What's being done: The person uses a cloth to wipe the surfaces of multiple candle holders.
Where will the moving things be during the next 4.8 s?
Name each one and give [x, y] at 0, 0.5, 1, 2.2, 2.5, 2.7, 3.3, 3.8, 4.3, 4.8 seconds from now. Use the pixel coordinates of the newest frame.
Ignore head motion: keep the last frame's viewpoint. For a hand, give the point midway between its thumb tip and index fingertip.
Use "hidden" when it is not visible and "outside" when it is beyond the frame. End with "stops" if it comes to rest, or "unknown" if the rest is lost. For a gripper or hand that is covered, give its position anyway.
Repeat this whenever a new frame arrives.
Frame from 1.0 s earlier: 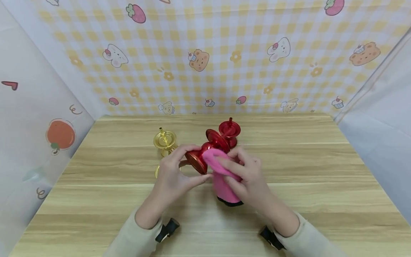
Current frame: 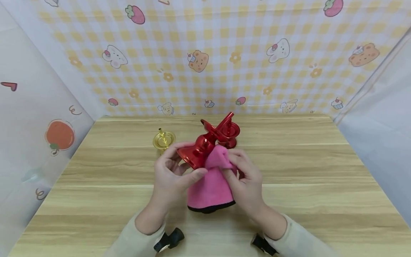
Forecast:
red metallic candle holder: [205, 143] [206, 147] [209, 147] [201, 144] [206, 149] [214, 154] [224, 170] [228, 172] [231, 176] [231, 172]
pink cloth with black trim: [212, 182] [208, 187] [210, 191] [216, 178] [236, 170] [246, 149] [230, 151] [232, 151] [239, 155] [250, 181]
left hand: [199, 156] [200, 160] [203, 162] [193, 155] [197, 159] [203, 164] [215, 176] [216, 180] [216, 186] [216, 184]
right hand: [217, 162] [210, 157] [212, 158] [213, 168] [230, 159] [236, 148] [229, 158] [230, 152] [233, 158] [231, 162]

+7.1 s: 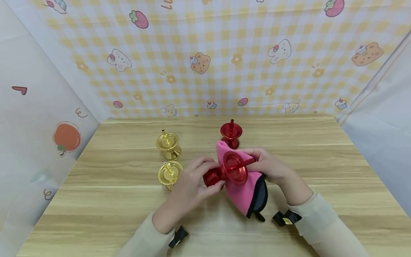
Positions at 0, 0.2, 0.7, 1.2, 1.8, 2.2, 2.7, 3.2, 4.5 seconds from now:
red metallic candle holder: [228, 171] [227, 169] [227, 169] [226, 170] [238, 185] [237, 181] [233, 178] stops
pink cloth with black trim: [245, 187] [246, 188] [248, 191] [252, 189] [271, 173] [277, 168] [279, 167] [282, 165] [284, 163]
left hand: [221, 176] [221, 175] [221, 176] [221, 181] [229, 193] [231, 188] [229, 184] [222, 173] [224, 137]
right hand: [233, 162] [235, 165] [238, 167] [241, 166] [265, 154] [273, 149] [275, 149] [279, 148] [283, 146]

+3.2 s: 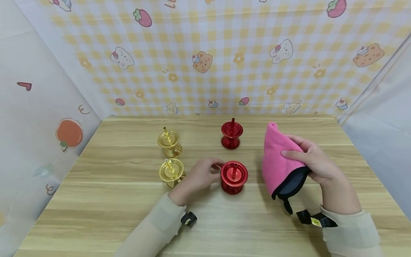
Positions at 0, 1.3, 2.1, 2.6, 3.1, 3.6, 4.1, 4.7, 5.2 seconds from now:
red metallic candle holder: [232, 133] [232, 133] [231, 134] [230, 135] [231, 134] [233, 134] [230, 141] [224, 150] [229, 148]
pink cloth with black trim: [282, 164] [285, 162] [286, 161] [286, 161] [285, 161] [281, 159] [269, 157] [255, 163] [260, 161]
left hand: [223, 171] [225, 135] [231, 136] [230, 138] [232, 135] [233, 137] [232, 145] [225, 155] [227, 157]
right hand: [279, 147] [283, 145] [284, 145] [283, 145] [282, 145] [278, 144] [264, 143] [247, 153] [254, 146]

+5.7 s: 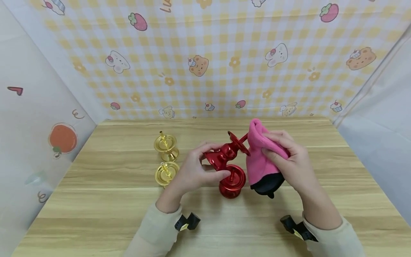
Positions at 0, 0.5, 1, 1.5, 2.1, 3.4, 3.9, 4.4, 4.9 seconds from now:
red metallic candle holder: [229, 151] [228, 144] [228, 144] [230, 149] [231, 150] [230, 149] [235, 156] [233, 158] [234, 160]
left hand: [226, 161] [222, 153] [223, 153] [222, 157] [222, 156] [220, 154] [222, 159] stops
right hand: [260, 143] [265, 136] [255, 143] [255, 155] [258, 157] [254, 154] [264, 155] [257, 153] [262, 154]

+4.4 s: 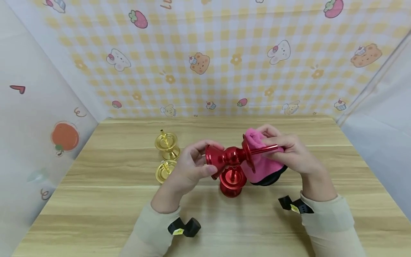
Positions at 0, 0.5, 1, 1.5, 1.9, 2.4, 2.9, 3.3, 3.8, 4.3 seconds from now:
red metallic candle holder: [233, 157] [234, 159] [234, 163] [224, 146] [221, 141] [224, 144] [222, 142] stops
pink cloth with black trim: [263, 159] [269, 165] [278, 165] [280, 161] [265, 152] [255, 162] [256, 158] [256, 157] [257, 145] [256, 157]
left hand: [219, 159] [220, 160] [221, 160] [214, 148] [212, 149] [215, 153] [210, 150] [208, 149] [206, 148] [209, 153]
right hand: [258, 152] [263, 153] [275, 156] [270, 142] [258, 135] [246, 143] [246, 148] [248, 152] [247, 148] [245, 147]

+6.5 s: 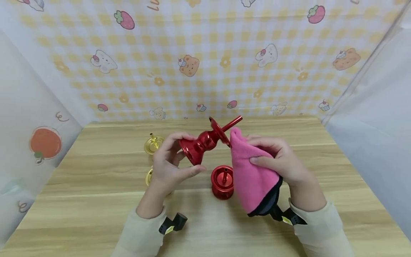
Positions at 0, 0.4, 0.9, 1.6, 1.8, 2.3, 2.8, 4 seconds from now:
red metallic candle holder: [207, 140] [209, 138] [209, 139] [206, 137] [208, 140] [211, 140] [206, 135] [216, 150]
pink cloth with black trim: [254, 174] [234, 166] [229, 164] [231, 170] [232, 173] [230, 181] [225, 175] [241, 166]
left hand: [195, 152] [202, 152] [204, 153] [193, 148] [195, 151] [200, 153] [200, 151] [215, 162]
right hand: [245, 154] [230, 155] [224, 153] [224, 159] [224, 159] [222, 157] [217, 161] [230, 158]

